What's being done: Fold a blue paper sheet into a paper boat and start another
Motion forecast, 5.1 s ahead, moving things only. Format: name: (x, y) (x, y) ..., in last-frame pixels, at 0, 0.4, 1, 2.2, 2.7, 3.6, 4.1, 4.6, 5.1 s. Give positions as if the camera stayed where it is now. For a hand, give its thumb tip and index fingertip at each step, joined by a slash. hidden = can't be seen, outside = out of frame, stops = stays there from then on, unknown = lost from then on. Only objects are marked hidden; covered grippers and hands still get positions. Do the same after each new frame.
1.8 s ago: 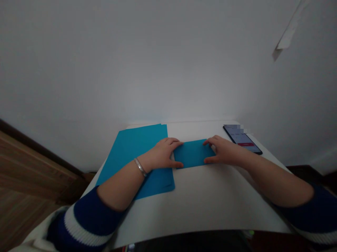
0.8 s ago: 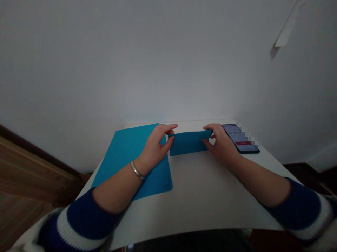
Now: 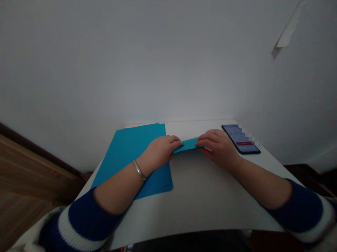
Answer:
folded blue paper sheet: (189, 145) (191, 142) (190, 143) (188, 150) (189, 150) (188, 150) (188, 149) (187, 143) (191, 134)
left hand: (173, 152)/(183, 146) (181, 154)/(185, 151) (181, 150)/(177, 148) (177, 155)/(183, 148) (182, 167)/(190, 157) (183, 168)/(186, 145) (184, 167)/(186, 153) (184, 160)/(184, 148) (179, 144)/(179, 140)
right hand: (199, 147)/(196, 146) (203, 148)/(198, 148) (197, 153)/(193, 145) (209, 163)/(203, 163) (204, 159)/(199, 158) (196, 148)/(199, 151) (196, 146)/(198, 147) (198, 140)/(199, 141) (202, 137)/(210, 121)

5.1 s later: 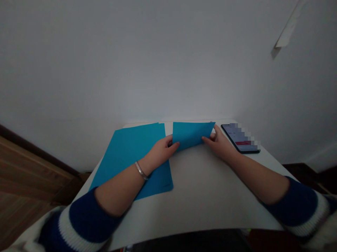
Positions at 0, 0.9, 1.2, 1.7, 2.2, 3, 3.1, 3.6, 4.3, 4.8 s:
folded blue paper sheet: (191, 134) (188, 142) (187, 141) (187, 141) (188, 141) (189, 141) (189, 142) (187, 141) (187, 142) (189, 140)
left hand: (179, 144)/(179, 140) (180, 154)/(183, 150) (184, 152)/(182, 152) (182, 149)/(182, 151) (177, 145)/(177, 146) (179, 145)/(179, 144) (180, 145)/(180, 145) (183, 148)/(180, 151) (176, 145)/(174, 147) (171, 144)/(171, 145)
right hand: (202, 138)/(210, 122) (193, 154)/(191, 151) (192, 150)/(191, 150) (195, 149)/(195, 152) (205, 144)/(204, 146) (199, 144)/(198, 145) (197, 146)/(196, 147) (190, 151)/(189, 153) (199, 146)/(197, 147) (205, 140)/(203, 142)

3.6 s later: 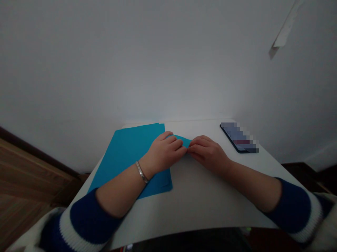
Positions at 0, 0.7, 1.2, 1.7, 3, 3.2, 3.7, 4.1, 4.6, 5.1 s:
folded blue paper sheet: (185, 142) (186, 143) (188, 141) (188, 141) (187, 140) (189, 142) (188, 138) (187, 140) (183, 144) (186, 151)
left hand: (182, 149)/(179, 152) (175, 147)/(173, 148) (170, 146)/(170, 146) (175, 145)/(173, 141) (172, 141)/(171, 140) (176, 144)/(175, 141) (170, 135)/(169, 137) (177, 142)/(169, 143) (169, 139)/(165, 125) (178, 153)/(184, 144)
right hand: (189, 152)/(188, 154) (197, 147)/(196, 149) (204, 142)/(202, 143) (205, 139)/(205, 141) (204, 141)/(202, 139) (201, 144)/(202, 130) (204, 139)/(203, 128) (199, 147)/(196, 139) (202, 160)/(194, 161) (207, 165)/(203, 165)

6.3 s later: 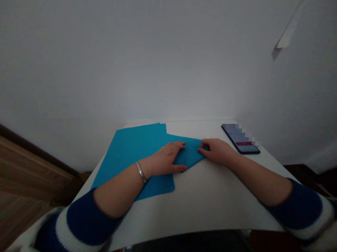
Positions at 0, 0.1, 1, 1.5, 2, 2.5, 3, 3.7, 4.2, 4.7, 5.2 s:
left hand: (185, 170)/(185, 147) (185, 170)/(185, 149) (186, 170)/(187, 150) (186, 170)/(189, 148) (186, 172)/(189, 146) (185, 167)/(190, 148) (187, 163)/(189, 146) (182, 167)/(187, 144) (184, 170)/(187, 141) stops
right hand: (198, 150)/(202, 150) (199, 149)/(202, 150) (198, 149)/(201, 149) (198, 149)/(201, 149) (198, 149)/(202, 149) (198, 149)/(202, 148) (198, 146)/(201, 146) (202, 164)/(198, 163) (196, 151)/(198, 152) (195, 149)/(199, 149) (196, 148)/(199, 149)

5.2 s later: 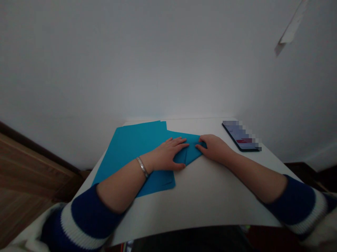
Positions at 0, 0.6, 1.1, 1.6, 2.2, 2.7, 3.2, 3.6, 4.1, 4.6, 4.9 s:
left hand: (183, 168)/(189, 145) (189, 157)/(186, 146) (188, 164)/(187, 146) (188, 163)/(187, 146) (188, 164)/(187, 145) stops
right hand: (196, 145)/(200, 146) (195, 145)/(198, 145) (196, 146)/(199, 146) (196, 145)/(199, 146) (196, 145)/(199, 145) (197, 145)/(198, 142) (194, 163)/(189, 166) (197, 161)/(195, 164) (208, 152)/(207, 156) (211, 147)/(211, 150) (199, 154)/(198, 156)

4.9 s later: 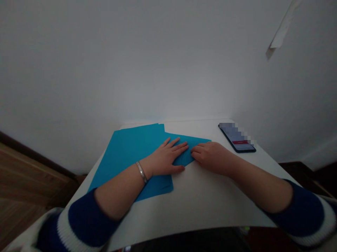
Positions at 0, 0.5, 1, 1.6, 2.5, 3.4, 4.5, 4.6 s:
folded blue paper sheet: (189, 148) (184, 140) (182, 140) (186, 141) (179, 138) (184, 139) (180, 119) (181, 123)
left hand: (184, 170)/(190, 147) (187, 154)/(183, 155) (186, 152)/(180, 155) (177, 145)/(173, 147) (183, 154)/(180, 154) (170, 146)/(170, 146) (173, 133)/(168, 139) (175, 134)/(169, 136)
right hand: (198, 157)/(197, 159) (193, 152)/(193, 154) (192, 152)/(192, 154) (208, 143)/(206, 144) (190, 155)/(190, 158) (204, 145)/(204, 148) (200, 140)/(206, 125) (200, 140)/(203, 127)

